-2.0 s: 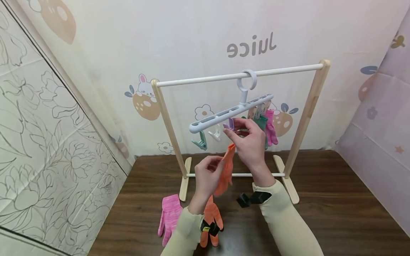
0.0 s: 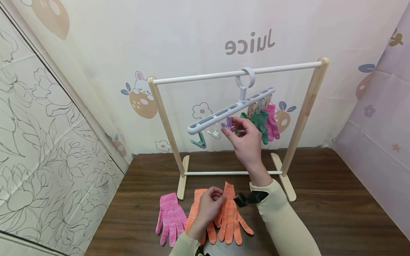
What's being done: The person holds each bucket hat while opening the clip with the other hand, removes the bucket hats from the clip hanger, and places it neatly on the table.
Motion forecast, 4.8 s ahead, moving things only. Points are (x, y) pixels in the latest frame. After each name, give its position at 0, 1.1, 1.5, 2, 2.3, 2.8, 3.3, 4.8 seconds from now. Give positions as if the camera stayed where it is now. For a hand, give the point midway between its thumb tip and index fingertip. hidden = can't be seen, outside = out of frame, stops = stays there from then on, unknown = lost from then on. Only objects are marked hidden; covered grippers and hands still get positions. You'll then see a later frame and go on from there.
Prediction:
green knit glove: (249, 117) (249, 117) (249, 117) (249, 117) (249, 117) (249, 117) (246, 136) (248, 142)
left hand: (232, 196) (231, 200) (231, 200) (231, 200) (229, 199) (228, 196) (227, 195) (230, 176)
right hand: (233, 124) (225, 124) (227, 126) (227, 128) (230, 131) (244, 135) (255, 138) (261, 148)

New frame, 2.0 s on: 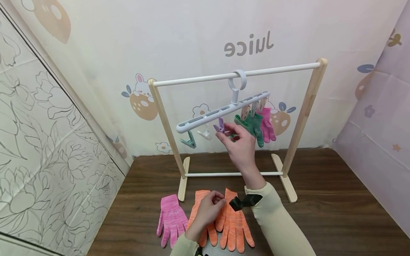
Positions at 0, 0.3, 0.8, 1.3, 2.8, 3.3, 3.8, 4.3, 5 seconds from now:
green knit glove: (245, 122) (245, 122) (245, 122) (245, 137) (247, 142) (248, 145) (249, 146) (249, 149) (249, 163)
left hand: (231, 201) (230, 200) (228, 197) (228, 196) (230, 177) (238, 155) (247, 136) (255, 122) (261, 119)
right hand: (226, 129) (230, 132) (244, 136) (255, 138) (261, 149) (263, 151) (263, 151) (260, 152) (257, 156)

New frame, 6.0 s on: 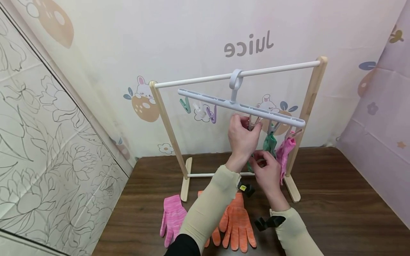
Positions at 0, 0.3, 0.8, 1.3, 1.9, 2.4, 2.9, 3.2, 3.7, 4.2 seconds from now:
green knit glove: (250, 164) (250, 164) (250, 164) (252, 170) (257, 180) (264, 194) (274, 209) (274, 215) (271, 221) (271, 221)
right hand: (259, 157) (259, 157) (260, 160) (263, 162) (268, 169) (272, 182) (281, 195) (287, 203) (285, 211) (285, 209)

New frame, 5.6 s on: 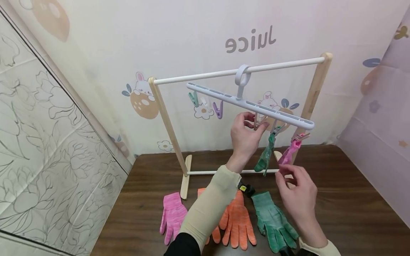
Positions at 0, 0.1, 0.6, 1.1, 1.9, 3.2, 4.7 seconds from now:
green knit glove: (265, 157) (265, 157) (265, 157) (265, 157) (259, 158) (265, 160) (263, 174)
left hand: (269, 119) (269, 119) (270, 119) (269, 119) (268, 119) (276, 127) (287, 127)
right hand: (287, 171) (288, 166) (285, 155) (285, 150) (279, 146) (287, 149) (284, 150)

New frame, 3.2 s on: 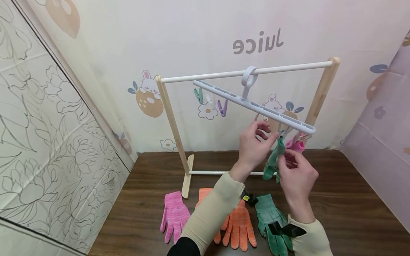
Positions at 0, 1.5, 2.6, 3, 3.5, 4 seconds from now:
green knit glove: (274, 160) (271, 173) (273, 173) (276, 180) (274, 182) (279, 185)
left hand: (281, 130) (292, 130) (290, 130) (293, 130) (292, 128) (290, 128)
right hand: (291, 151) (288, 153) (290, 160) (291, 165) (293, 173) (297, 176)

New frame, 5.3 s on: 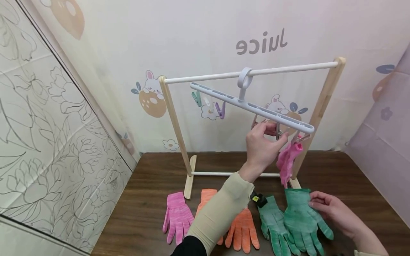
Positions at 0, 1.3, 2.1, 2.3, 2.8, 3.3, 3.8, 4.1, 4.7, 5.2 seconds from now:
pink knit glove: (288, 161) (288, 161) (288, 161) (288, 161) (288, 161) (291, 160) (291, 158) (293, 158) (292, 161) (297, 166)
left hand: (291, 130) (291, 129) (289, 130) (289, 129) (291, 129) (291, 130) (290, 131) (291, 131) (289, 134) (301, 142)
right hand: (316, 205) (320, 194) (314, 173) (311, 170) (305, 163) (302, 158) (305, 157) (310, 157) (308, 160) (307, 161)

